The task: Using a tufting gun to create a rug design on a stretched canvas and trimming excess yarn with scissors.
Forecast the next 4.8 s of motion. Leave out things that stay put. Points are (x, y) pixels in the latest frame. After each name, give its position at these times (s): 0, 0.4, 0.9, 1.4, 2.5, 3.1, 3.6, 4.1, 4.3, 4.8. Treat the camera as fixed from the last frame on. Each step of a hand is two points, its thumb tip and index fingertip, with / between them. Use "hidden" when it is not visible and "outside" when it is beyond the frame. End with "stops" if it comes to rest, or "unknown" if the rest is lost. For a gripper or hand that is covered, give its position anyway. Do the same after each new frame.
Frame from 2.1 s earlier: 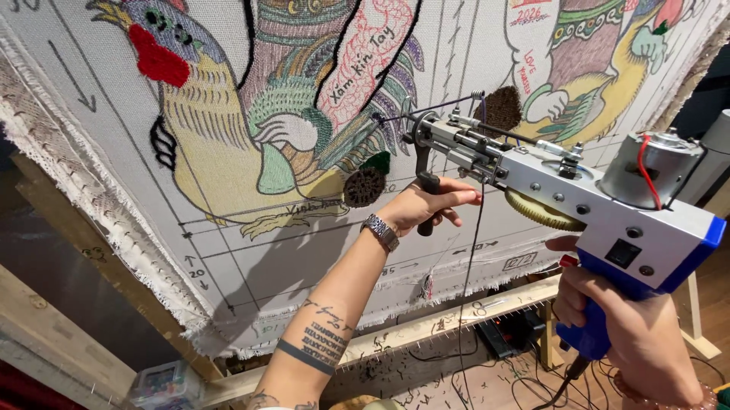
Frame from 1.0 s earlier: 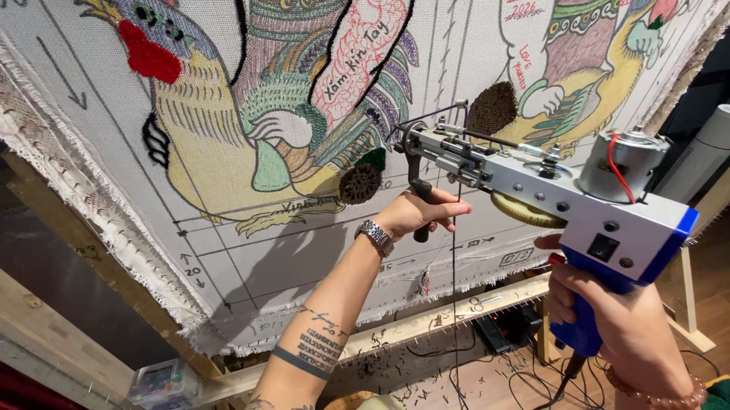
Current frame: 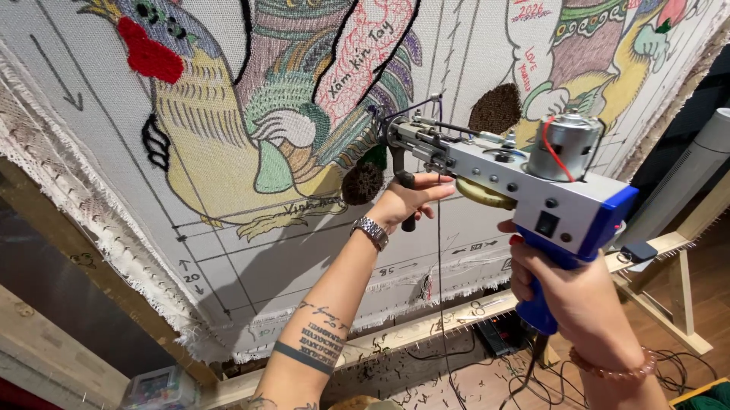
blue and silver tufting gun: (519, 188) (492, 191) (486, 180) (492, 177) (619, 219) (613, 223) (581, 219) (585, 217) (579, 214) (564, 202)
left hand: (452, 189)/(453, 181) (432, 178)/(435, 179) (429, 168)/(418, 164) (433, 164)/(428, 164) (446, 175)/(459, 173) (412, 154)/(420, 163) (476, 217)/(484, 208) (480, 227)/(470, 233) (478, 219)/(477, 217) (472, 208)/(469, 206)
right hand: (511, 247)/(500, 229) (480, 240)/(491, 234) (469, 229)/(465, 226) (478, 224)/(470, 213) (604, 282)/(578, 254) (601, 286)/(574, 259) (575, 283)/(554, 260) (582, 282)/(559, 258) (574, 275)/(552, 256) (561, 263)/(539, 244)

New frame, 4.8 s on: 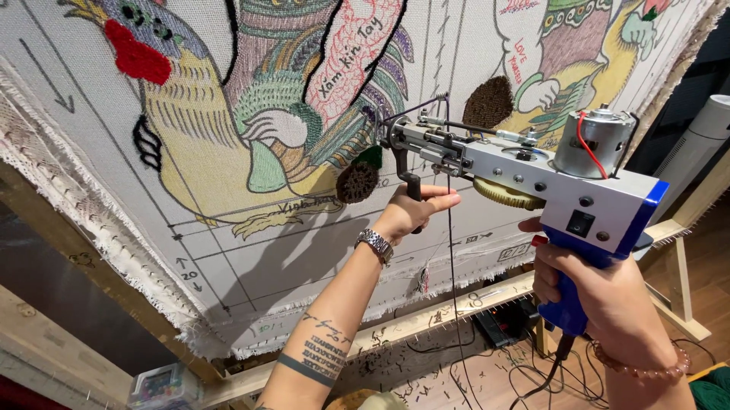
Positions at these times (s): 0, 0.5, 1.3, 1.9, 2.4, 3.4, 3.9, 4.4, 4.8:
blue and silver tufting gun: (545, 188) (522, 178) (473, 165) (505, 169) (565, 192) (561, 199) (542, 189) (502, 182) (475, 175)
left hand: (458, 198)/(456, 196) (448, 187)/(446, 186) (418, 160)/(415, 166) (427, 180)/(440, 164) (470, 193)/(456, 187) (470, 215)/(469, 218) (459, 210)/(459, 207) (444, 189)/(444, 184) (421, 173)/(422, 171)
right hand: (540, 246)/(520, 229) (516, 232)/(501, 219) (455, 210)/(448, 207) (489, 224)/(477, 207) (554, 256)/(534, 233) (557, 264)/(533, 242) (534, 251)/(516, 233) (491, 241)/(481, 220) (450, 227)/(442, 220)

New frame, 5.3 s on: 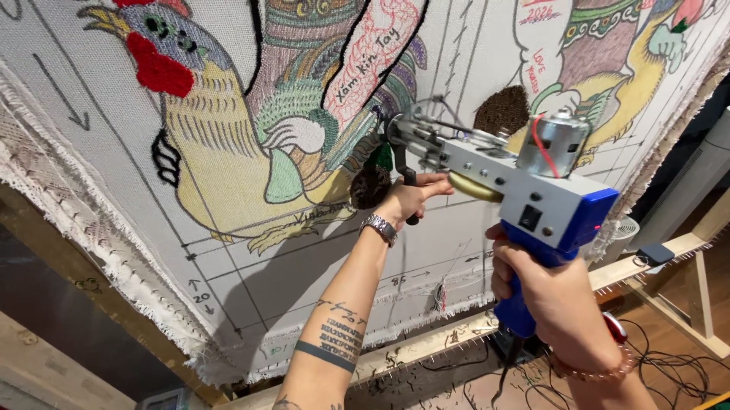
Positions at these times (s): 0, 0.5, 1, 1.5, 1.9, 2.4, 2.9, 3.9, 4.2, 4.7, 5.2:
blue and silver tufting gun: (512, 186) (579, 206) (635, 227) (643, 229) (615, 220) (592, 208) (531, 196) (512, 186) (530, 187) (613, 229) (672, 240)
left hand: (449, 182)/(450, 179) (486, 209)/(495, 204) (519, 224)/(523, 223) (519, 229)/(525, 221) (509, 225)/(505, 227) (496, 221)/(493, 222) (466, 197)/(464, 191) (450, 183)/(447, 176) (460, 190)/(462, 178) (505, 223)/(508, 229) (500, 215)/(507, 198)
right hand: (496, 245)/(487, 239) (575, 276)/(551, 251) (638, 306)/(604, 270) (643, 301)/(613, 273) (620, 292)/(595, 268) (596, 276)/(574, 255) (531, 253)/(526, 236) (509, 235)/(504, 232) (524, 245)/(515, 226) (609, 291)/(590, 264) (650, 303)/(615, 276)

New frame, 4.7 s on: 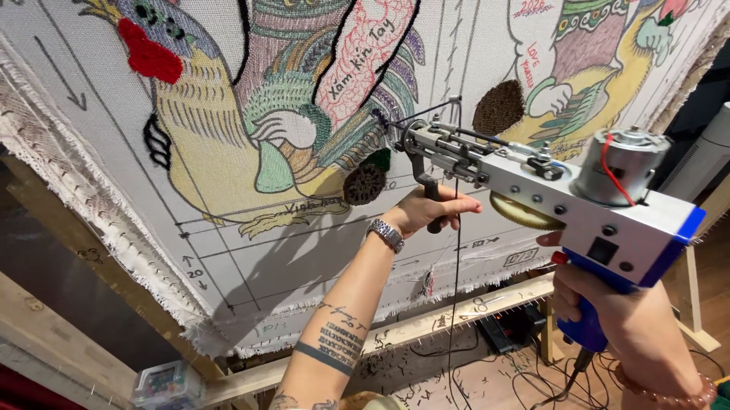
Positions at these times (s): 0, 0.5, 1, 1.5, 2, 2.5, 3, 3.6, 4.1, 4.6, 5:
blue and silver tufting gun: (566, 211) (611, 220) (603, 227) (597, 226) (568, 209) (558, 199) (513, 177) (501, 168) (495, 159) (574, 200) (624, 226)
left hand: (474, 205)/(478, 211) (468, 197)/(477, 182) (384, 127)/(393, 129) (418, 173)/(416, 166) (466, 210)/(470, 202) (465, 204)/(467, 203) (450, 179)/(449, 182) (440, 169)/(436, 174) (436, 160)/(433, 160) (469, 192)/(470, 197) (465, 187)/(463, 201)
right hand: (552, 265)/(539, 242) (587, 276)/(562, 252) (583, 285)/(561, 263) (586, 289)/(567, 273) (559, 269)/(537, 245) (551, 258)/(534, 241) (504, 230)/(499, 219) (490, 214)/(482, 209) (486, 205)/(483, 204) (561, 252)/(546, 226) (601, 282)/(615, 303)

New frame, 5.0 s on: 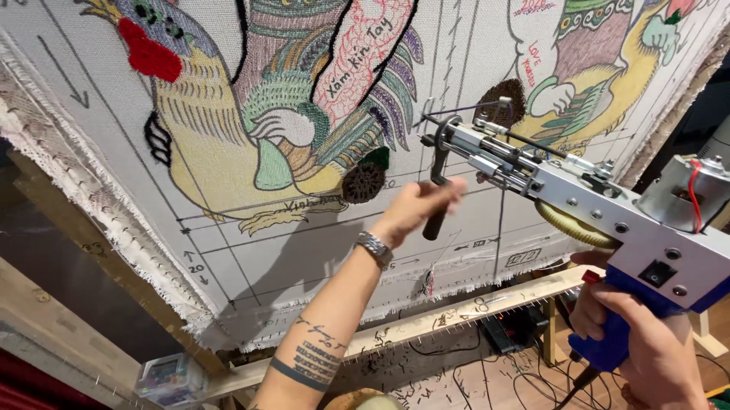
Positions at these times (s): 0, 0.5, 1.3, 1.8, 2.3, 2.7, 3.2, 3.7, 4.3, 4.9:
blue and silver tufting gun: (618, 229) (598, 251) (479, 266) (372, 281) (402, 306) (426, 311) (516, 309) (649, 349) (655, 343) (624, 347)
left hand: (460, 188)/(459, 202) (402, 141)/(412, 146) (384, 271)/(389, 286) (303, 312)/(308, 345) (329, 338)/(341, 356) (344, 337)/(352, 360) (417, 321)/(424, 340) (510, 351)/(514, 339) (538, 332)/(535, 343) (494, 344)/(495, 342)
right hand: (594, 285)/(608, 306) (578, 310)/(577, 307) (504, 309)/(503, 306) (395, 173)/(391, 133) (374, 175)/(377, 127) (404, 195)/(396, 153) (589, 327)/(538, 290) (659, 377)/(652, 342) (679, 391)/(654, 382) (633, 396)/(618, 388)

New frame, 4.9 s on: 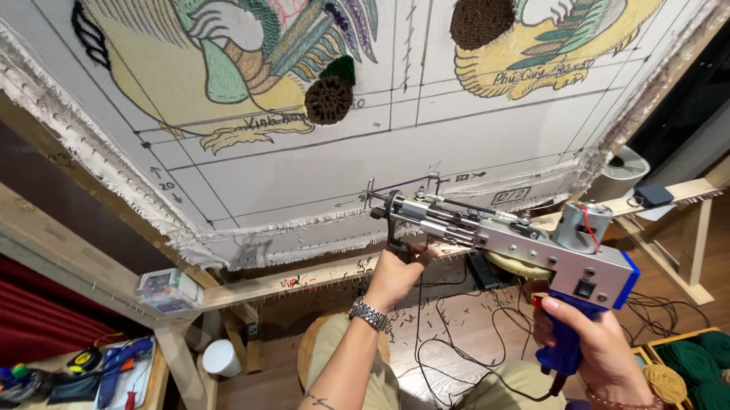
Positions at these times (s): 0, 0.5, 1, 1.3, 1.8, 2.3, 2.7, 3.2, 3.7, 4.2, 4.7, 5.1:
blue and silver tufting gun: (550, 260) (509, 202) (504, 118) (497, 113) (487, 113) (435, 109) (424, 100) (417, 94) (435, 86) (430, 92) (457, 100) (510, 113)
left hand: (432, 256)/(434, 255) (405, 187)/(400, 181) (410, 111)/(396, 110) (407, 110)/(393, 110) (401, 109)/(390, 107) (384, 94)/(379, 99) (380, 90)/(376, 94) (377, 83)/(373, 88) (387, 80)/(382, 87) (388, 79)/(386, 79) (387, 92)/(400, 95) (417, 114)/(427, 117)
right hand: (545, 301)/(536, 296) (492, 255)/(498, 255) (473, 177)/(478, 177) (466, 171)/(472, 171) (455, 167)/(459, 165) (393, 158)/(397, 154) (370, 141)/(378, 143) (362, 134)/(371, 132) (385, 129)/(386, 127) (392, 128)/(402, 147) (424, 151)/(429, 132) (481, 170)/(472, 155)

